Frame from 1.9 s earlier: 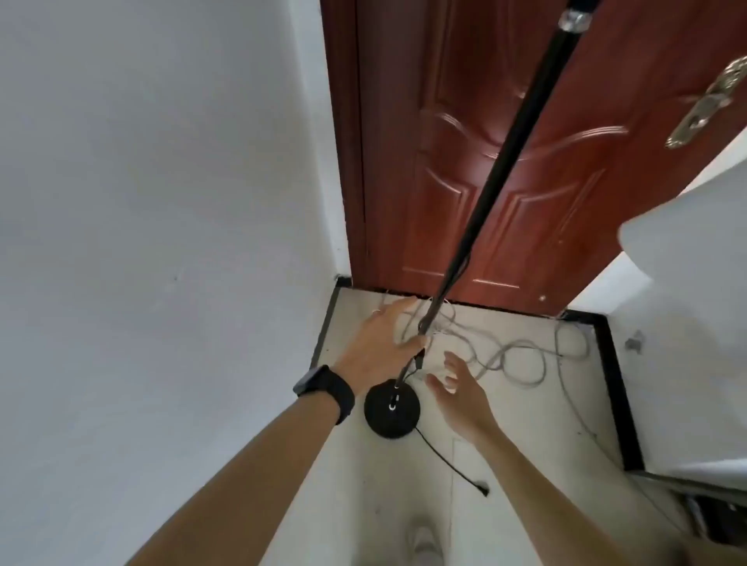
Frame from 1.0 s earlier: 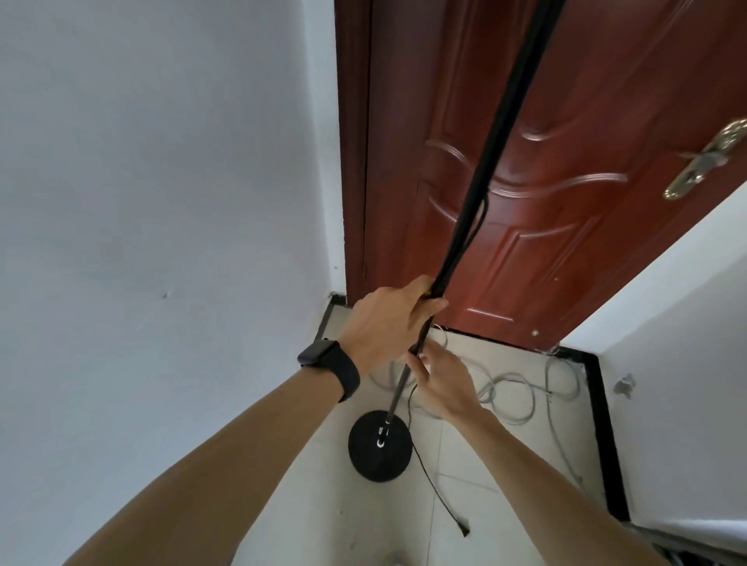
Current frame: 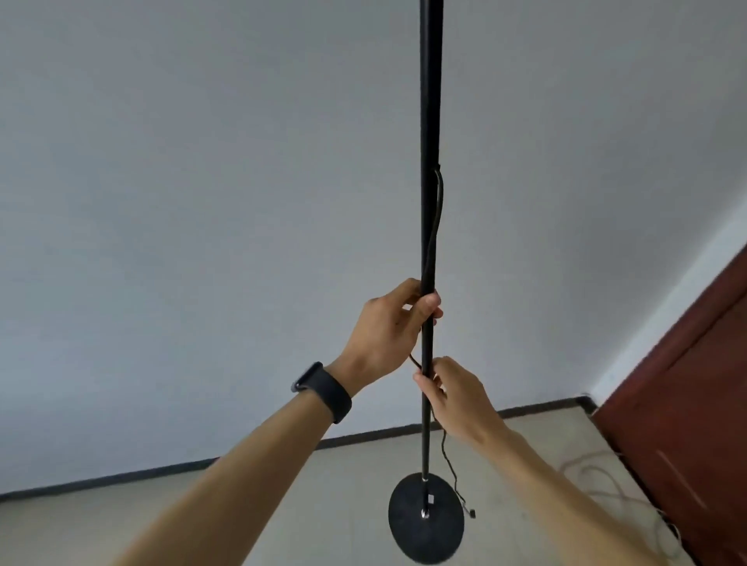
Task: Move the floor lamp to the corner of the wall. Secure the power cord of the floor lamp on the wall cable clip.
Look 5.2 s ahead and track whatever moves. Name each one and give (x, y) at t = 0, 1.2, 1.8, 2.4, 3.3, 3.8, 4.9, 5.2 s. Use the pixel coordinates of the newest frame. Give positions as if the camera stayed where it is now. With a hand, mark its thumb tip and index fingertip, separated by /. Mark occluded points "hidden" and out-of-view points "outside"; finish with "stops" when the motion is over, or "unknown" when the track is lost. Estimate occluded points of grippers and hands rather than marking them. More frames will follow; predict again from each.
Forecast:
black floor lamp: (428, 284) outside outside outside outside outside outside outside
black power cord with plug: (444, 441) outside outside outside outside outside outside outside
left hand: (432, 294)/(432, 306) outside outside outside outside outside outside outside
right hand: (415, 374)/(421, 382) outside outside outside outside outside outside outside

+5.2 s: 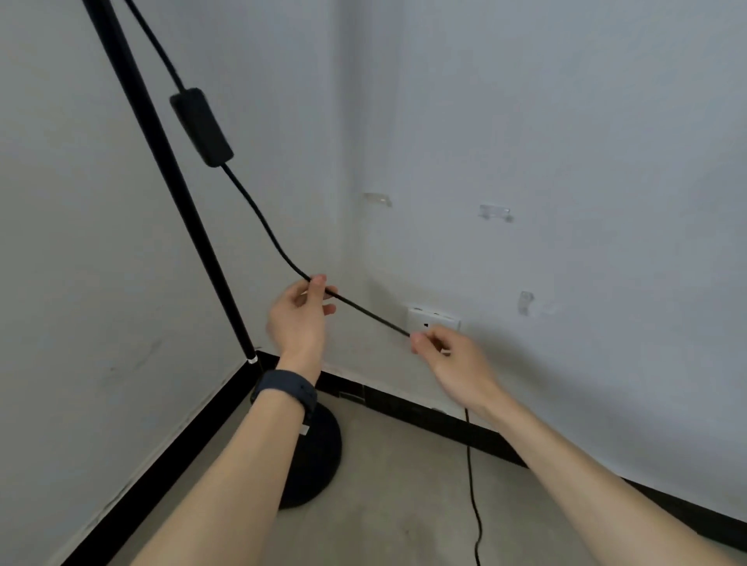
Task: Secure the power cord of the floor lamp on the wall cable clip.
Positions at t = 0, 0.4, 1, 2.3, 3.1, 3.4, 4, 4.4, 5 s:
black power cord with plug: (371, 315) (376, 237) (386, 193) (472, 220) (486, 217) (486, 219) (485, 209) (496, 214) (505, 226)
left hand: (316, 277)/(327, 280) (345, 225)/(350, 232) (351, 186)/(356, 199) (419, 207)/(424, 219) (463, 200)/(464, 219) (460, 205)/(465, 219) (458, 199)/(465, 215) (459, 198)/(467, 214) (516, 284)/(514, 284)
right hand: (413, 334)/(414, 356) (404, 238)/(403, 249) (415, 179)/(416, 184) (525, 217)/(530, 221) (523, 211)/(526, 219) (523, 211)/(523, 215) (527, 195)/(528, 200) (527, 292)/(511, 311) (529, 321)/(519, 345)

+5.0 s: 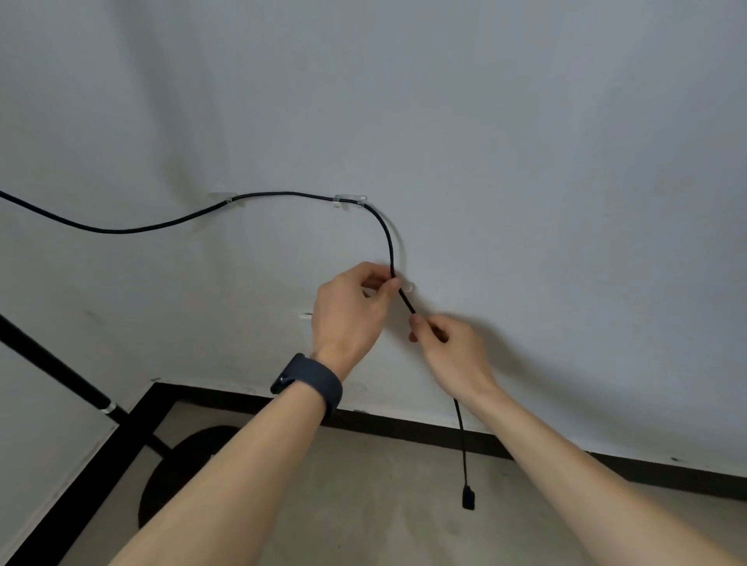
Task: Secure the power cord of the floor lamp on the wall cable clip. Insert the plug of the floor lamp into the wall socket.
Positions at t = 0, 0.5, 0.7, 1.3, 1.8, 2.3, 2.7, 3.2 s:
black power cord with plug: (376, 214) (375, 213) (377, 207) (399, 200) (418, 198) (441, 218) (444, 256) (446, 264)
left hand: (394, 276)/(395, 275) (390, 275)/(387, 281) (365, 348)/(365, 344) (334, 423)/(336, 446) (321, 401)/(321, 420) (325, 412)/(329, 411) (325, 409)/(328, 409) (329, 378)/(321, 384)
right hand: (416, 312)/(410, 339) (425, 341)/(421, 356) (407, 338)/(399, 351) (401, 339)/(391, 351) (364, 388)/(362, 395) (375, 387)/(369, 395) (370, 381)/(361, 392) (397, 394)/(390, 409)

